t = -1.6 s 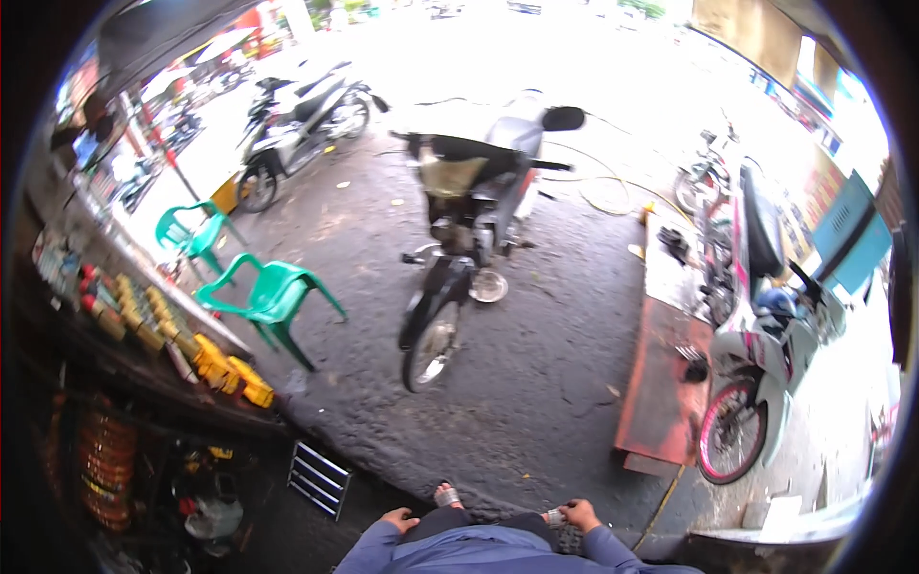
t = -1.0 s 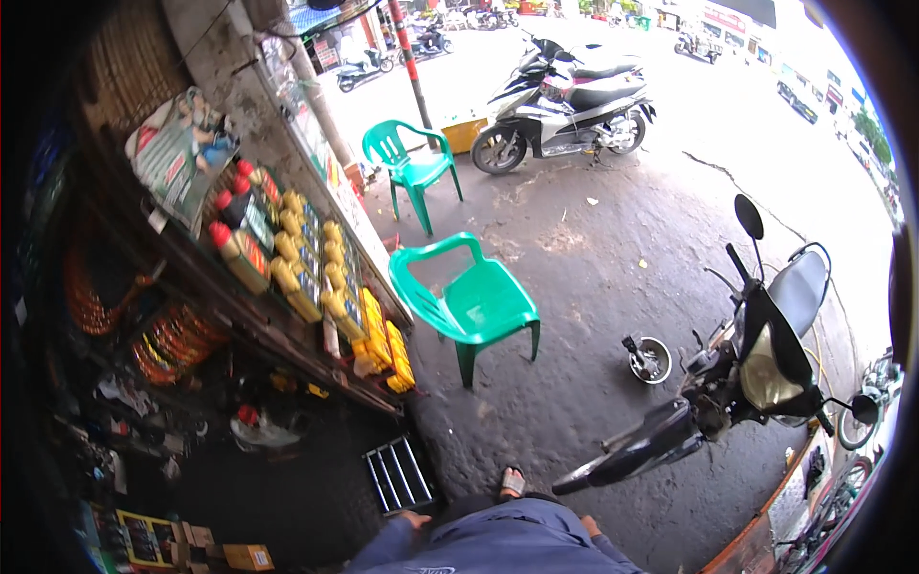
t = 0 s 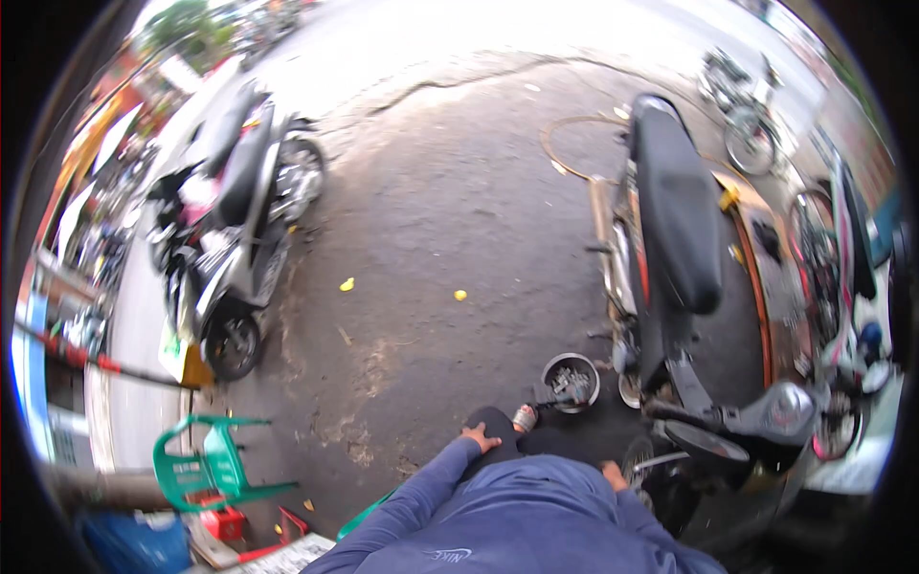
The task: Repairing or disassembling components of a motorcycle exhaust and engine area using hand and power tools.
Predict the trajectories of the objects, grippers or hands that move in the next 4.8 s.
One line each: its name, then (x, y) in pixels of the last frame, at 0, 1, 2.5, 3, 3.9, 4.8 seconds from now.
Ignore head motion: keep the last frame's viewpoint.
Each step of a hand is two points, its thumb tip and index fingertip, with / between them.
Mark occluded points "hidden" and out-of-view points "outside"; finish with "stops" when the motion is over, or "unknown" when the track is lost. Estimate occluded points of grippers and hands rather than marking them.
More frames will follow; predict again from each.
teal cordless impact wrench: (546, 397) (546, 397) (539, 439) (550, 428) (568, 436) (572, 438)
long silver socket: hidden hidden hidden hidden (603, 402) (620, 445)
socket extension adapter: hidden hidden hidden hidden (593, 421) (606, 441)
left hand: (502, 444)/(484, 426) (555, 369)/(556, 368) (565, 364)/(567, 371) (572, 388)/(580, 393) (602, 406)/(603, 407) (564, 359)/(567, 356)
right hand: (585, 467)/(588, 464) (559, 405)/(555, 409) (539, 430)/(541, 432) (547, 418)/(555, 420) (567, 437)/(566, 430) (586, 441)/(574, 435)

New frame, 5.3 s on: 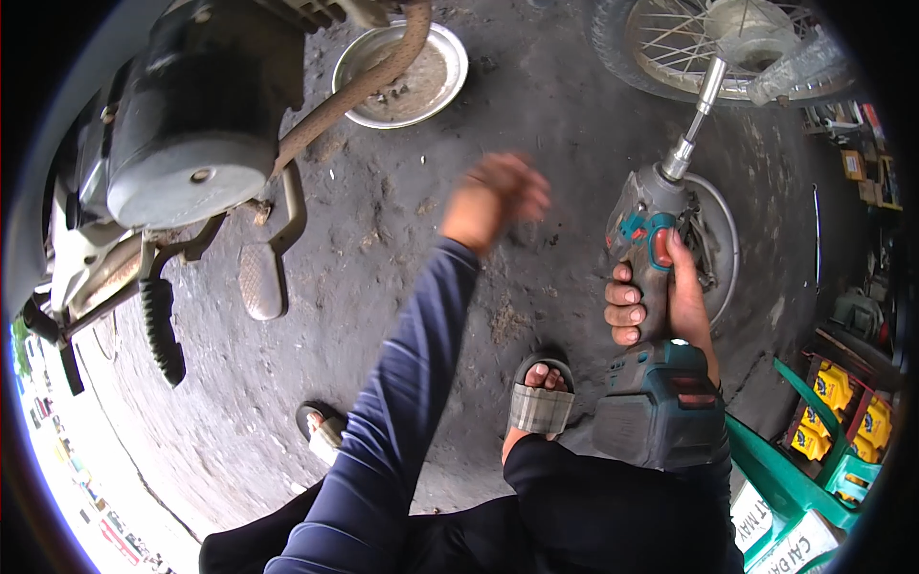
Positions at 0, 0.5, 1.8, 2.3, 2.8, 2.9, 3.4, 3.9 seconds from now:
teal cordless impact wrench: (653, 301) (621, 296) (612, 284) (608, 266) (630, 216) stops
long silver socket: (712, 82) (633, 106) (554, 140) (520, 159) (514, 158) hidden hidden hidden
socket extension adapter: (685, 145) (627, 162) (590, 181) (569, 187) (574, 181) (575, 179) (581, 171) (581, 171)
left hand: (519, 173)/(529, 167) (362, 24)/outside (375, 5)/outside (363, 18)/(380, 3) (464, 183)/(435, 163) (398, 80)/(335, 58) (347, 6)/(324, 13) outside/(326, 7)
right hand: (676, 223)/(633, 274) (624, 239)/(595, 283) (604, 249)/(595, 261) (587, 256)/(583, 258) (528, 158)/(538, 173) (465, 68)/(459, 89) (383, 13)/(364, 13) (378, 5)/(369, 11)

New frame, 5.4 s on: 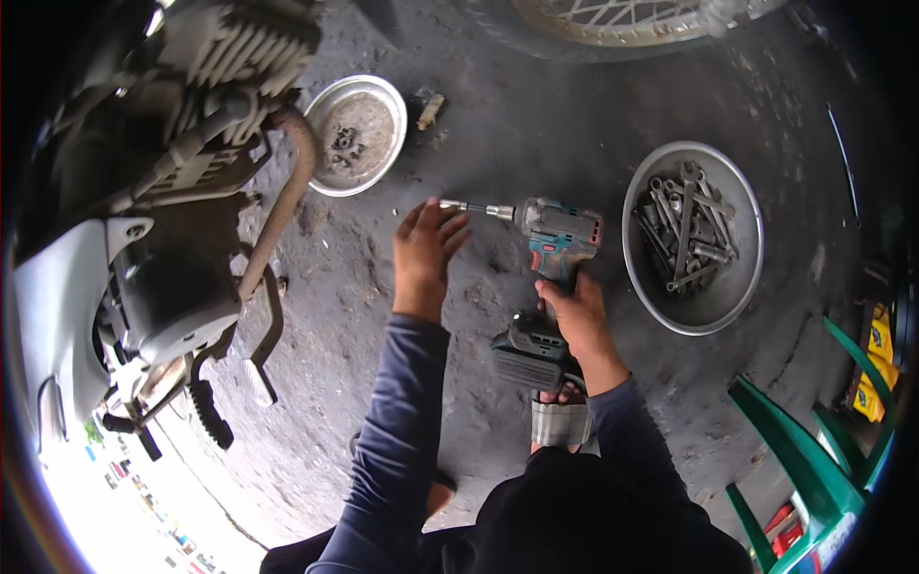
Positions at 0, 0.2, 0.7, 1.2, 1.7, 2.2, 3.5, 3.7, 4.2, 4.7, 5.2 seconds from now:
teal cordless impact wrench: (550, 287) (509, 284) (433, 292) (411, 291) (431, 295) (440, 281) (466, 280) (465, 284) (469, 280) (473, 272) (475, 270)
long silver socket: (451, 205) (399, 163) (311, 139) (298, 141) (301, 139) (292, 145) (280, 146) (278, 155) (258, 167) (267, 160) (272, 163)
socket extension adapter: (491, 211) (458, 185) (367, 156) (358, 156) (367, 164) (362, 165) (378, 155) (380, 159) (372, 162) (373, 151) (375, 154)
left hand: (429, 204)/(435, 202) (420, 169)/(416, 164) (401, 149)/(424, 153) (384, 155)/(412, 141) (410, 174)/(423, 183) (405, 168)/(418, 181) (408, 167)/(422, 169) (406, 168)/(416, 168) (365, 178)/(405, 178) (374, 171)/(412, 174) (372, 172)/(410, 172)
right hand: (545, 280)/(560, 275) (517, 250)/(510, 255) (463, 218)/(450, 260) (426, 224)/(439, 254) (423, 226)/(433, 280) (434, 207)/(442, 279) (436, 214)/(456, 264) (436, 219)/(456, 266) (427, 225)/(448, 255) (427, 222)/(451, 254) (429, 212)/(453, 248)

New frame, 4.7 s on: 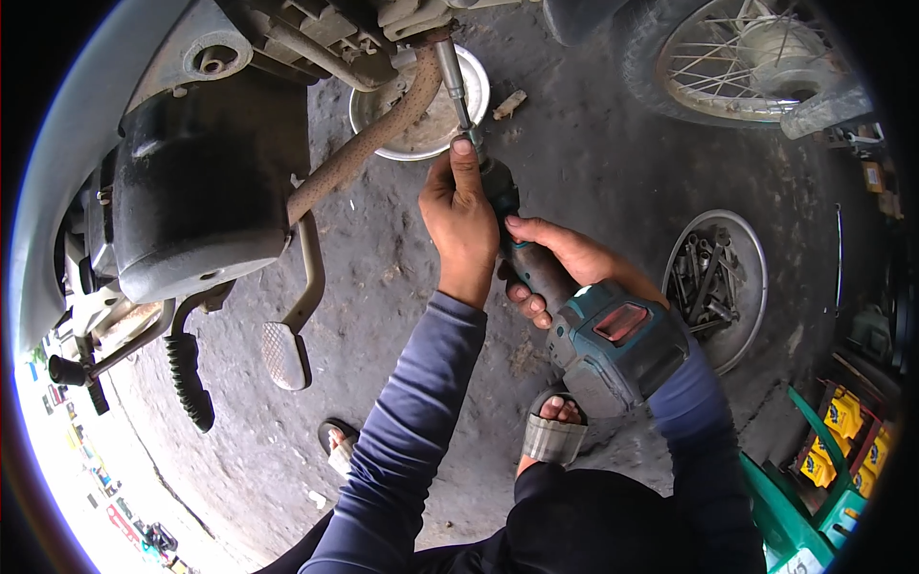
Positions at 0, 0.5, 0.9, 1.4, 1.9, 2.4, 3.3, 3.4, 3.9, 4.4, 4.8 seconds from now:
teal cordless impact wrench: (553, 283) (553, 282) (557, 281) (550, 279) (478, 304) (598, 311) (677, 296) (677, 296) (677, 296) hidden hidden
long silver socket: (449, 67) (449, 74) (450, 70) (449, 66) (398, 85) (506, 237) (773, 389) (774, 388) hidden hidden hidden
socket extension adapter: (467, 122) (467, 125) (467, 124) (459, 121) (415, 147) (539, 237) (595, 263) (595, 263) hidden hidden hidden
left hand: (457, 143)/(482, 160) (455, 143)/(480, 157) (452, 142)/(483, 154) (460, 144)/(479, 158) (420, 168)/(436, 177) (493, 211)/(505, 209) (525, 286)/(525, 275) (500, 351)/(489, 337) (677, 445)/(684, 408) unknown
right hand: (509, 217)/(516, 257) (517, 207)/(520, 251) (520, 207)/(521, 248) (518, 202)/(520, 245) (453, 235)/(452, 274) (583, 305)/(600, 283) (671, 379)/(680, 356) (727, 489)/(726, 476) unknown

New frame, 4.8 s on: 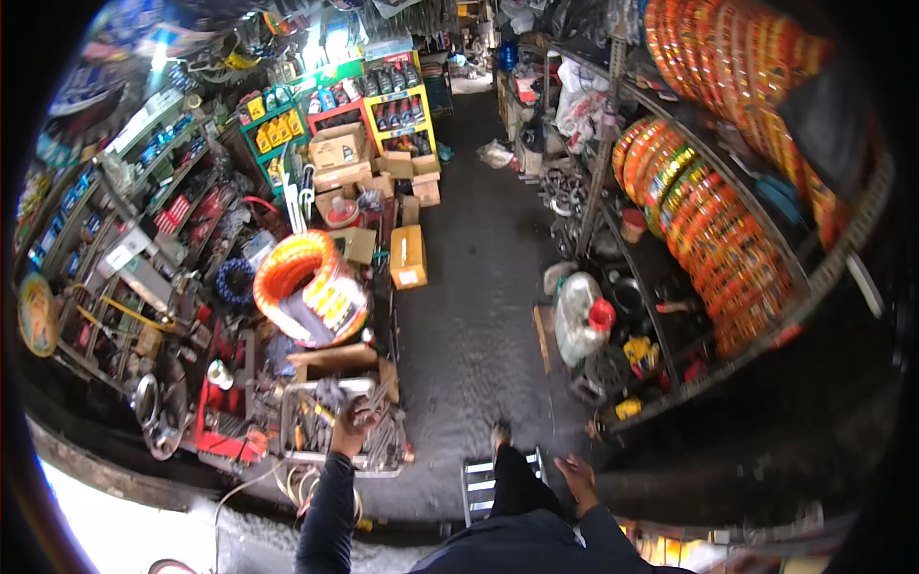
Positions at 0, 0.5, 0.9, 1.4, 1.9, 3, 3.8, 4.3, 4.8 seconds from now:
left hand: (378, 416)/(366, 398) (432, 222)/(415, 211) (449, 138)/(439, 129) (451, 95)/(444, 92) (465, 84)/(462, 85) (457, 47)/(456, 51) (454, 44)/(451, 48) (450, 53)/(446, 55) (452, 53)/(449, 55)
right hand: (556, 459)/(569, 451) (482, 215)/(497, 206) (483, 131)/(497, 128) (469, 91)/(479, 88) (476, 85)/(486, 86) (467, 51)/(471, 51) (466, 47)/(468, 49) (449, 56)/(450, 60) (451, 57)/(450, 58)

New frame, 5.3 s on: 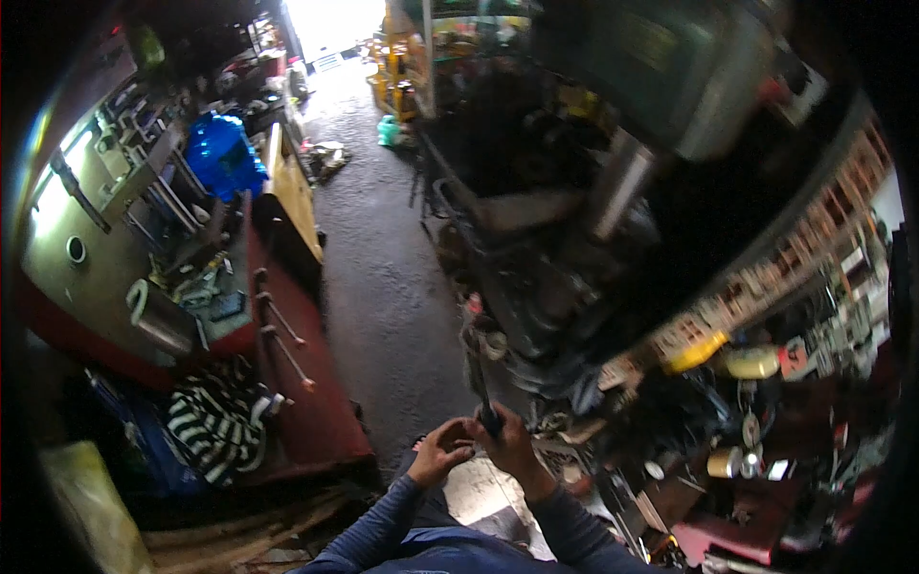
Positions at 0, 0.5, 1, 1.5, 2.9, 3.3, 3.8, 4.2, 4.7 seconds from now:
blue-handled metal tool: (480, 385) (362, 181) (349, 92) (364, 69) (366, 49) (360, 53) (355, 35) (347, 28) (345, 26)
left hand: (474, 450)/(476, 424) (340, 232)/(340, 223) (320, 121)/(319, 123) (316, 79)/(316, 81) (323, 81)/(320, 85) (311, 57)/(309, 58) (319, 51)/(320, 58) (317, 33)/(315, 33) (297, 44)/(296, 46)
right hand: (473, 427)/(478, 429) (357, 220)/(362, 232) (348, 112)/(354, 118) (362, 82)/(365, 83) (367, 55)/(370, 55) (359, 56)/(363, 57) (355, 38)/(357, 38) (346, 30)/(349, 30) (345, 27)/(347, 26)

